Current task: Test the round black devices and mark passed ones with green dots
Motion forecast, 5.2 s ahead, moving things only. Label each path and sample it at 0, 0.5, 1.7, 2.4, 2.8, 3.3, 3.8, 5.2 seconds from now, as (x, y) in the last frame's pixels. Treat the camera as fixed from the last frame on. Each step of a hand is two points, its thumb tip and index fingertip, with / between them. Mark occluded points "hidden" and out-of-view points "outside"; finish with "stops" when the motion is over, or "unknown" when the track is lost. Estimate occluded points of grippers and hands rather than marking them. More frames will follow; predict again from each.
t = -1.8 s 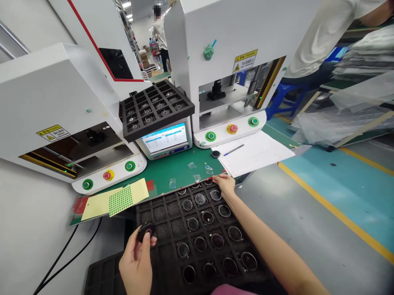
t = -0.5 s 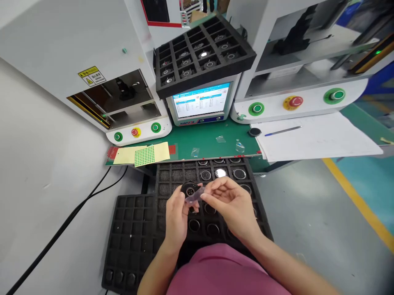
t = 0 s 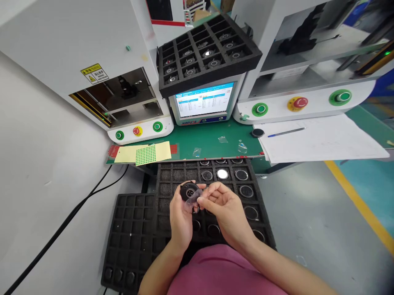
round black device: (189, 192) (192, 193) (192, 187) (195, 193) (196, 197) stops
round black device: (258, 132) (258, 132) (259, 125) (239, 194) (235, 210) (238, 218) (194, 194) (168, 61)
clear plastic film: (194, 196) (192, 194) (192, 186) (195, 193) (196, 197) stops
left hand: (181, 190)/(193, 184) (190, 197)/(194, 184) (194, 192)/(198, 187) (248, 195)/(244, 192) (236, 212)/(246, 207) (233, 218)/(250, 211) (200, 193)/(203, 187) (176, 42)/(173, 46)
right hand: (195, 200)/(208, 197) (197, 196)/(211, 194) (257, 115)/(260, 112) (252, 211)/(257, 182) (262, 212)/(278, 223) (266, 219)/(286, 231) (257, 185)/(263, 195) (196, 171)/(195, 163)

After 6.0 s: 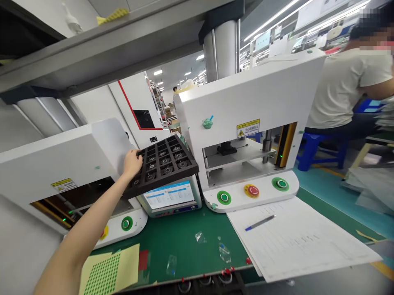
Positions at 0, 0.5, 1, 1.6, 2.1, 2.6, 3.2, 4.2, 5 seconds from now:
left hand: (143, 153)/(143, 150) outside unknown

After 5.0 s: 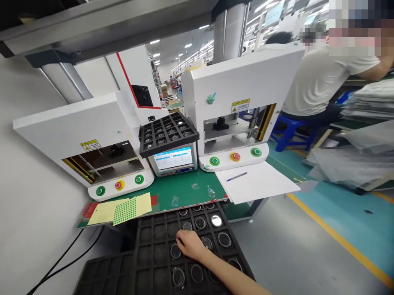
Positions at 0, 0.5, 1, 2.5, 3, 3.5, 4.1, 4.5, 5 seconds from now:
round black device: hidden (167, 257) (169, 261) (166, 250) (171, 250) (157, 254) (154, 255) (149, 210) (137, 206)
clear plastic film: hidden (167, 256) (185, 249) hidden hidden hidden hidden hidden hidden
clear plastic film: hidden hidden hidden (167, 250) (174, 250) (180, 192) stops
red sticker sheet: (154, 201) (154, 201) (154, 201) (154, 201) (154, 201) (154, 201) (154, 201) (154, 201) (150, 211)
right hand: (174, 241)/(177, 241) (173, 250)/(168, 240) (181, 232)/(185, 236) (195, 195)/(196, 192) (171, 251)/(169, 250) (174, 186)/(174, 182) (163, 200)/(163, 196) (155, 206)/(154, 201) (159, 217)/(158, 214)

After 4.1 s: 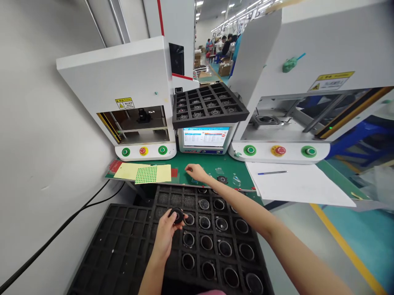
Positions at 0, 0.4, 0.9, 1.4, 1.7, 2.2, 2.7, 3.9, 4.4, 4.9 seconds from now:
round black device: (176, 216) (168, 177) (155, 171) (159, 172) (159, 172) (160, 171) (157, 172) (215, 212) (214, 221) (223, 230)
red sticker sheet: (174, 172) (174, 172) (169, 178) (170, 179) (170, 179) (171, 179) (165, 178) (170, 174) stops
yellow sheet of green dot stickers: (153, 174) (153, 174) (153, 174) (152, 171) (152, 171) (152, 171) (149, 170) stops
left hand: (177, 209)/(182, 212) (171, 174)/(171, 173) (159, 169)/(157, 168) (161, 170)/(160, 170) (162, 170)/(160, 171) (162, 170)/(160, 171) (160, 169)/(158, 169) (207, 216)/(211, 212) (221, 242)/(212, 201) (230, 259)/(226, 212)
right hand: (183, 172)/(183, 169) (174, 175)/(173, 171) (176, 185)/(175, 183) (174, 185)/(174, 186) (175, 184)/(174, 187) (176, 185)/(173, 187) (166, 186)/(167, 185) (220, 211)/(223, 191) (230, 222)/(239, 212) (228, 233)/(236, 223)

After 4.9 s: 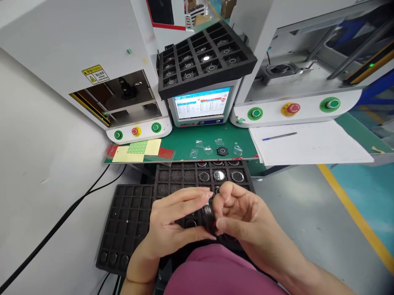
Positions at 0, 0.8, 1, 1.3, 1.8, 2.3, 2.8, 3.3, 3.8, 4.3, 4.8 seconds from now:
round black device: (209, 217) (192, 193) (195, 198) (194, 202) (204, 204) (210, 178) (190, 151) stops
left hand: (217, 243)/(211, 198) (185, 193)/(198, 177) (190, 192)/(203, 193) (200, 198)/(207, 205) (211, 207)/(216, 201) (210, 172)/(216, 173) (190, 146)/(187, 146) (168, 151)/(165, 151) stops
right hand: (212, 223)/(225, 207) (225, 188)/(227, 184) (218, 190)/(213, 184) (201, 196)/(190, 187) (204, 198)/(198, 196) (217, 170)/(214, 171) (199, 152)/(202, 150) (173, 161)/(171, 162) stops

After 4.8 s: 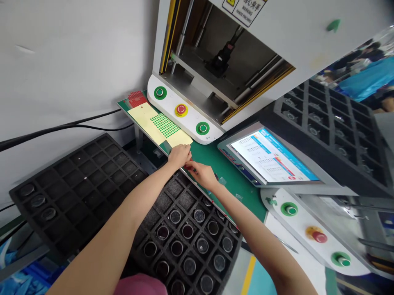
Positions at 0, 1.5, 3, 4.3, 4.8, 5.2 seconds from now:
red sticker sheet: (188, 165) (212, 168) stops
left hand: (190, 152)/(188, 151) (223, 170)/(219, 175) unknown
right hand: (190, 170)/(184, 167) (250, 210)/(264, 194) unknown

